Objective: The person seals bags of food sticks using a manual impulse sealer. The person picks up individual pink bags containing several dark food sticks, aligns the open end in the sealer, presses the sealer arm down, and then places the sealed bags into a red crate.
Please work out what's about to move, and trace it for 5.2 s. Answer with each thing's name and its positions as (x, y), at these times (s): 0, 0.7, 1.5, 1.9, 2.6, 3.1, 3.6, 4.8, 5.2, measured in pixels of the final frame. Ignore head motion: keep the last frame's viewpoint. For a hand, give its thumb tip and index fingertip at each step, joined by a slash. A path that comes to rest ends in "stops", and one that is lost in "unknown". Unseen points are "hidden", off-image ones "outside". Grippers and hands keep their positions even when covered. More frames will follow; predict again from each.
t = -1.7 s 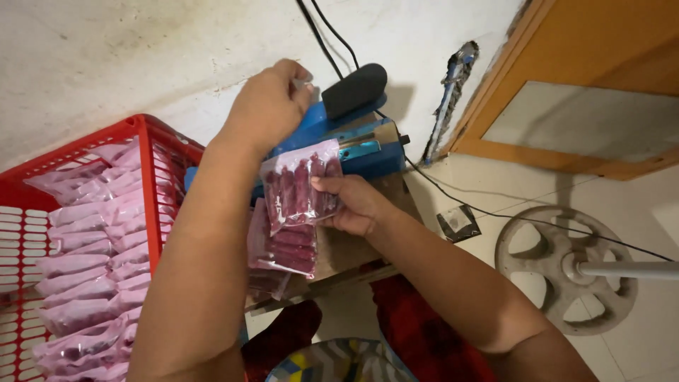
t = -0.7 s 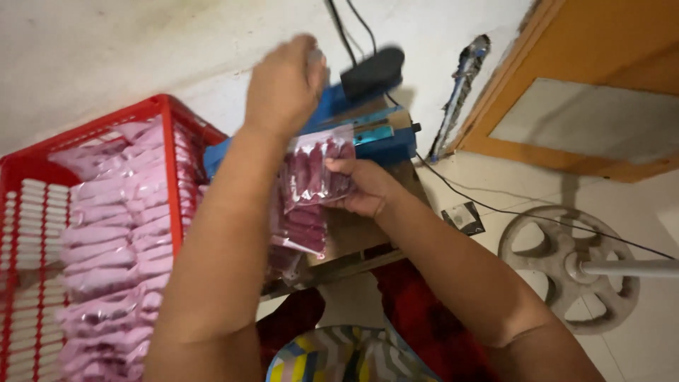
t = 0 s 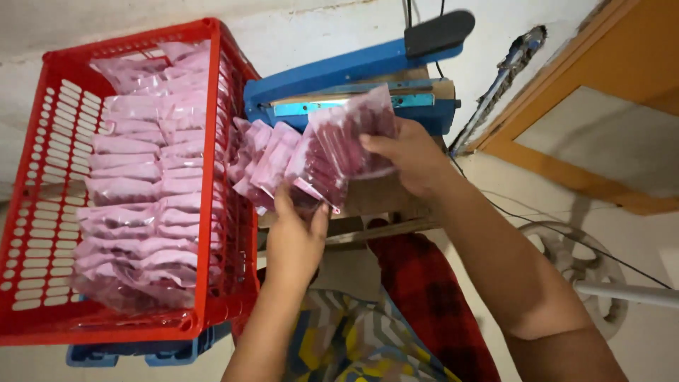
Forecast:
blue impulse sealer arm with black handle: (359, 64) (359, 64) (359, 64) (359, 64) (359, 64) (359, 64) (367, 57) (365, 82) (368, 78)
pink bag of food sticks: (353, 135) (372, 179) (382, 163) stops
pink bag of food sticks: (316, 176) (280, 227) (328, 212) (355, 201) (396, 161) (357, 113) (356, 110) (364, 113) (364, 114)
left hand: (327, 209)/(290, 184) (263, 250)/(261, 262) (301, 220)/(276, 200) (322, 199)/(321, 192) (367, 141)/(368, 144) (306, 97)/(293, 97) (378, 4)/(363, 15) (377, 40)/(376, 38) (382, 32)/(377, 32)
right hand: (356, 143)/(362, 127) (386, 182)/(373, 167) (345, 205)/(347, 201) (376, 171)/(374, 176) (384, 186)/(377, 154) (358, 113)/(354, 110) (362, 116)/(353, 112) (362, 119)/(353, 114) (361, 121)/(359, 118)

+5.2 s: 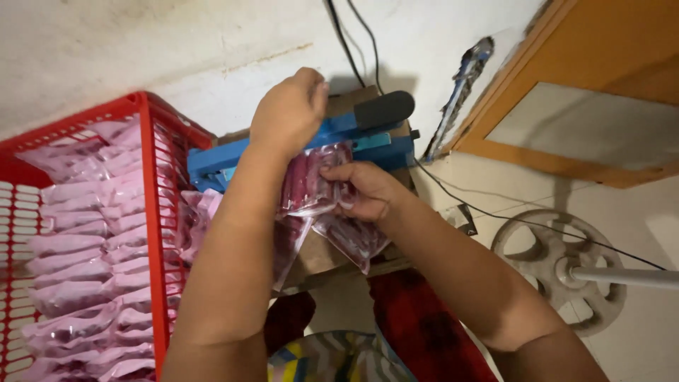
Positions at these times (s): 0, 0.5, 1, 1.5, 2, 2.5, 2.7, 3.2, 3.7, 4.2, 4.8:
blue impulse sealer arm with black handle: (316, 134) (296, 121) (296, 121) (296, 121) (296, 121) (296, 121) (296, 121) (296, 121) (306, 115) (316, 134) (319, 132)
pink bag of food sticks: (317, 178) (314, 176) (351, 222) (359, 245) stops
pink bag of food sticks: (287, 243) (287, 243) (287, 243) (266, 278) (284, 303) (334, 284) (333, 243) (308, 170) (307, 169) (318, 179) (324, 173)
left hand: (321, 86)/(317, 84) (204, 162)/(199, 156) (271, 285)/(236, 284) (272, 292)/(259, 295) (267, 292)/(266, 281) (308, 259)/(308, 250) (292, 216)/(300, 219) (267, 174)/(249, 169) (313, 68)/(304, 82) (330, 97)/(318, 116) (329, 96)/(321, 104)
right hand: (320, 175)/(317, 172) (319, 176)/(315, 172) (350, 237)/(351, 201) (279, 255)/(281, 206) (305, 253)/(303, 248) (350, 299)/(324, 266) (348, 253)/(336, 233) (316, 169)/(320, 170) (322, 175)/(313, 172) stops

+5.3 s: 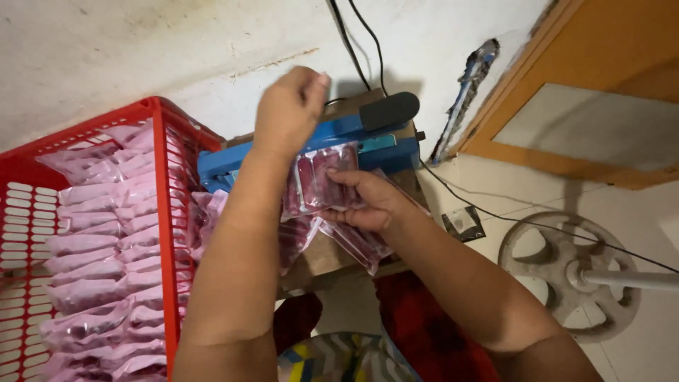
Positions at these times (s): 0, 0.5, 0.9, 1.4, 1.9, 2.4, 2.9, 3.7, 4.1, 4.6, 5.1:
blue impulse sealer arm with black handle: (318, 135) (305, 118) (305, 118) (305, 118) (305, 118) (305, 118) (305, 118) (305, 118) (323, 135) (319, 130) (322, 135)
pink bag of food sticks: (323, 180) (321, 179) (332, 211) (366, 229) (358, 232) stops
pink bag of food sticks: (295, 238) (295, 238) (295, 238) (285, 236) (285, 277) (304, 308) (338, 232) (319, 169) (332, 181) (319, 176) (332, 180)
left hand: (324, 81)/(320, 87) (203, 170)/(184, 158) (269, 272)/(231, 272) (292, 252)/(259, 254) (277, 295)/(254, 290) (252, 300)/(251, 293) (283, 210)/(288, 209) (284, 69)/(278, 73) (342, 93)/(329, 104) (335, 88)/(329, 89) (336, 92)/(324, 101)
right hand: (328, 175)/(325, 172) (328, 177)/(324, 173) (333, 221)/(337, 198) (323, 229)/(318, 194) (284, 255)/(281, 222) (360, 322)/(314, 225) (333, 251)/(330, 230) (326, 166)/(319, 169) (321, 161)/(317, 168) (325, 170)/(323, 170) (328, 170)/(319, 173)

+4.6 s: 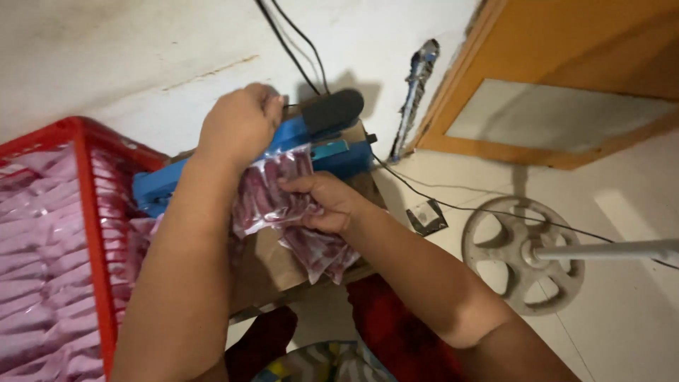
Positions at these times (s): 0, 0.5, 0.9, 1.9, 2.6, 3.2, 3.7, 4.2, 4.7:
blue impulse sealer arm with black handle: (265, 143) (270, 149) (266, 147) (251, 126) stops
pink bag of food sticks: (274, 190) (287, 193) (285, 190) (253, 229) (280, 269) stops
pink bag of food sticks: (172, 256) (172, 256) (172, 256) (172, 256) (208, 306) (248, 324) (287, 262) (275, 181) (272, 186)
left hand: (277, 99)/(272, 99) (279, 103)/(269, 112) (285, 97)/(273, 106) (225, 315)/(181, 323) (220, 330)/(198, 341) (213, 328)/(207, 321) (250, 259)/(247, 251) (223, 191)/(217, 188) (238, 78)/(232, 84)
right hand: (277, 184)/(276, 183) (279, 184)/(271, 187) (280, 183)/(276, 183) (237, 282)/(238, 246) (222, 286)/(215, 246) (277, 297)/(244, 242) (301, 269)/(285, 248) (279, 180)/(284, 178) (280, 181)/(278, 181)

